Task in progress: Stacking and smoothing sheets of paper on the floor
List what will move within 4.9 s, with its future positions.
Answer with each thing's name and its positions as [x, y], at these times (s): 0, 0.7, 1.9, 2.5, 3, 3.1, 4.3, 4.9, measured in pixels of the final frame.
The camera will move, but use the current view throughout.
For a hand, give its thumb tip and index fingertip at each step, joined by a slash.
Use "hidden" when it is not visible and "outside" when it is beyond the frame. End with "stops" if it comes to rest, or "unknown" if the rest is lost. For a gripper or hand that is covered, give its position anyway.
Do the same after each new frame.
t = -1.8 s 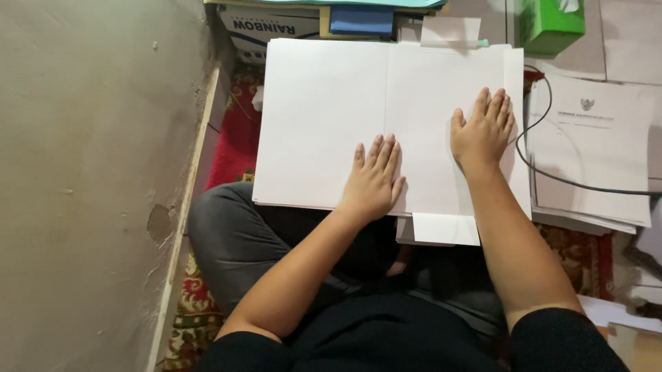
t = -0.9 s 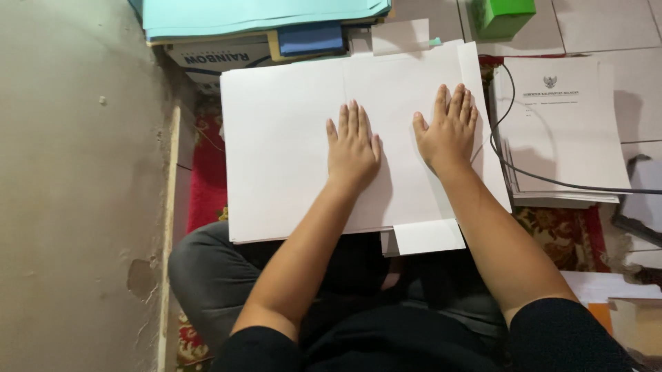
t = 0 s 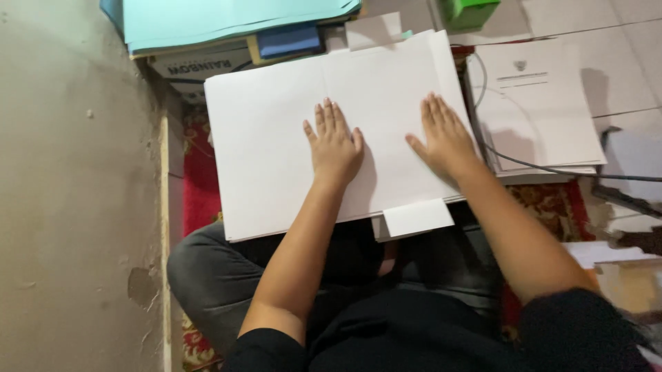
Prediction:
left hand: [359, 132]/[335, 106] [356, 132]/[334, 107] [356, 130]/[331, 105] [354, 128]/[329, 104] [357, 131]/[332, 106] [357, 131]/[331, 106] [354, 129]/[330, 106] [351, 90]/[331, 69]
right hand: [406, 138]/[424, 104] [393, 93]/[406, 63] [429, 153]/[443, 121] [409, 111]/[426, 79] [406, 163]/[421, 130] [404, 160]/[417, 125] [402, 111]/[426, 81] [401, 126]/[424, 92]

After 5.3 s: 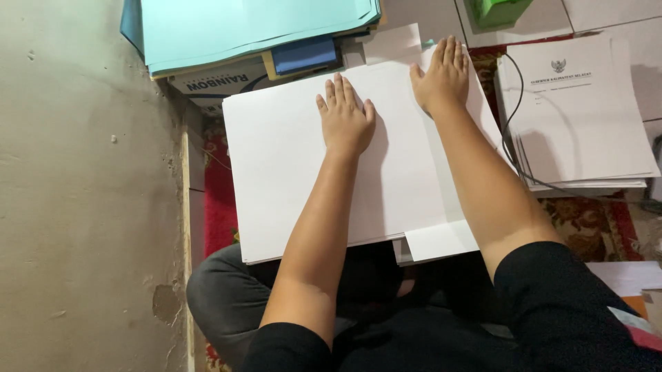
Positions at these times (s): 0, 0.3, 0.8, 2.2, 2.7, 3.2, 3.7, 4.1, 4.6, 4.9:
white folder with printed emblem: [572, 110] [572, 110] [572, 110] [572, 110] [572, 110] [577, 126] [630, 108] [476, 97] [384, 84] [386, 124]
left hand: [367, 104]/[343, 80] [367, 105]/[342, 81] [388, 184]/[370, 154] [408, 154]/[372, 126] [415, 135]/[388, 106] [415, 135]/[390, 106] [419, 136]/[417, 112] [467, 124]/[411, 94] [325, 108]/[316, 90] [307, 150]/[306, 127]
right hand: [415, 67]/[446, 41] [415, 97]/[444, 66] [421, 121]/[452, 93] [429, 160]/[454, 129] [534, 203]/[542, 193] [527, 171]/[544, 166] [634, 134]/[628, 118] [514, 181]/[507, 171] [560, 228]/[545, 201] [492, 227]/[495, 254]

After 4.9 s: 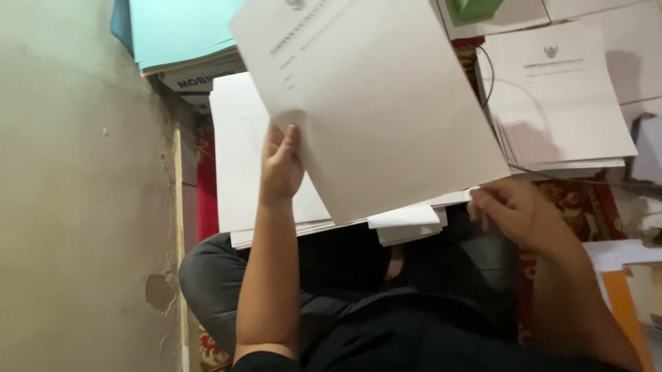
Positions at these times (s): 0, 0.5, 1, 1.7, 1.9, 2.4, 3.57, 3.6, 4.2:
white folder with printed emblem: [367, 98] [357, 149] [393, 127] [378, 124] [375, 127] [379, 130] [383, 136] stops
stack of unfolded white folders: [346, 150] [346, 150] [338, 137] [330, 146] stops
left hand: [292, 127]/[292, 105] [299, 139]/[291, 125] [246, 194]/[229, 201] [233, 190]/[228, 197] [237, 196]/[199, 186] [345, 192]/[342, 177] [349, 206]/[344, 174] stops
right hand: [472, 194]/[476, 220] [435, 177]/[433, 147] [468, 144]/[464, 126] [446, 150]/[448, 127] [425, 156]/[450, 134] [430, 178]/[454, 149] [455, 167]/[472, 136] [456, 166]/[473, 133] [447, 168]/[454, 135]

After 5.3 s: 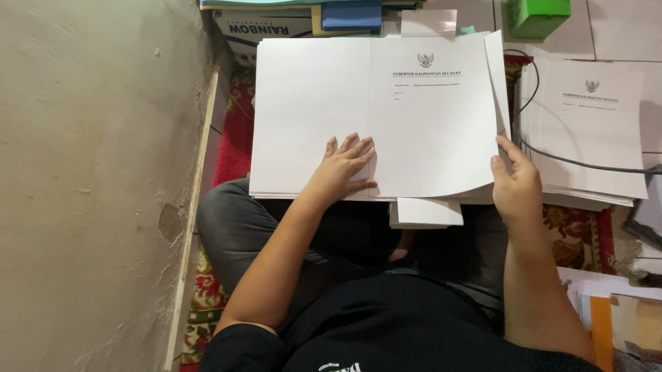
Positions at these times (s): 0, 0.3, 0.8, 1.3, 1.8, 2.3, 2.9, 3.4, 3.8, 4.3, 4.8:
white folder with printed emblem: [432, 116] [428, 109] [379, 118] [378, 118] [379, 118] [377, 119] [379, 117] [375, 119] stops
left hand: [377, 186]/[375, 150] [370, 177]/[376, 152] [291, 143]/[309, 134] [387, 127]/[380, 103] [388, 118]/[383, 91] [389, 119]/[383, 91] [396, 120]/[382, 88] [402, 121]/[382, 89] [398, 113]/[376, 88] [394, 114]/[374, 87] [390, 113]/[373, 88]
right hand: [496, 160]/[497, 139] [441, 174]/[437, 127] [373, 196]/[370, 164] [374, 194]/[373, 166] [425, 161]/[435, 133] [491, 179]/[488, 156] [487, 184]/[493, 165] [452, 92]/[472, 67] [463, 133]/[480, 108] [465, 52]/[481, 31] [462, 135]/[476, 103]

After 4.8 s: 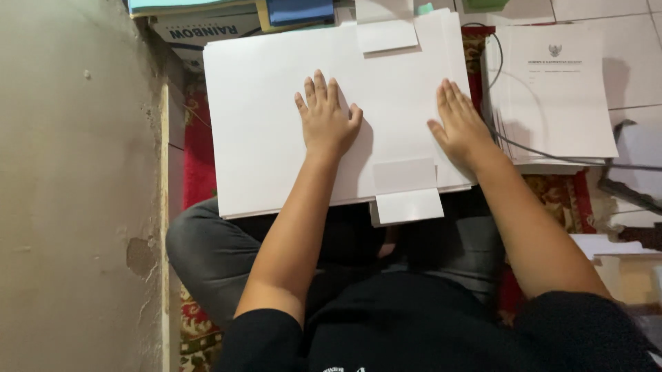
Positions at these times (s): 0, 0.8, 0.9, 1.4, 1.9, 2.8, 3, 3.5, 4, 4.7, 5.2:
left hand: [353, 107]/[332, 82] [355, 107]/[333, 79] [355, 107]/[333, 80] [354, 107]/[334, 81] [354, 109]/[335, 82] [348, 106]/[326, 82] [393, 110]/[388, 80] [392, 37]/[388, 13] [372, 68]/[359, 42] [342, 54]/[331, 31] [367, 144]/[357, 115]
right hand: [430, 121]/[440, 85] [389, 211]/[362, 154] [409, 208]/[397, 141] [363, 195]/[361, 148] [379, 66]/[403, 47] [416, 72]/[449, 47] [412, 73]/[444, 48] [413, 76]/[444, 48] [376, 60]/[394, 23] [386, 88]/[408, 54] [385, 77]/[409, 46]

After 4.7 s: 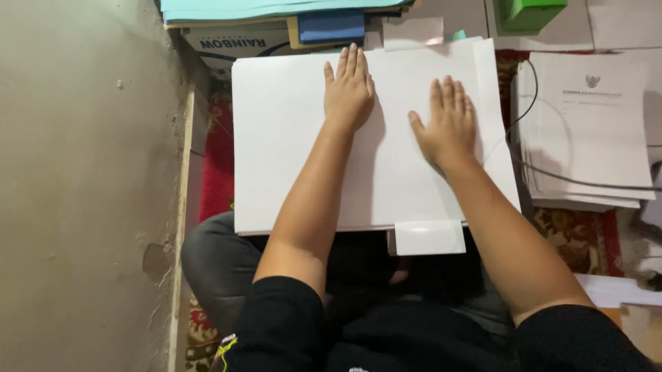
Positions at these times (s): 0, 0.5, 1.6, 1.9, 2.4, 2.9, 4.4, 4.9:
left hand: [369, 74]/[360, 50] [388, 168]/[380, 137] [371, 98]/[360, 72] [371, 96]/[360, 70] [369, 95]/[357, 68] [371, 91]/[357, 63] [361, 65]/[358, 60] [304, 72]/[272, 38]
right hand: [412, 112]/[438, 79] [411, 101]/[439, 70] [428, 81]/[454, 47] [426, 141]/[455, 106] [435, 52]/[465, 23] [444, 152]/[469, 117] [446, 142]/[461, 106] [484, 182]/[507, 152]

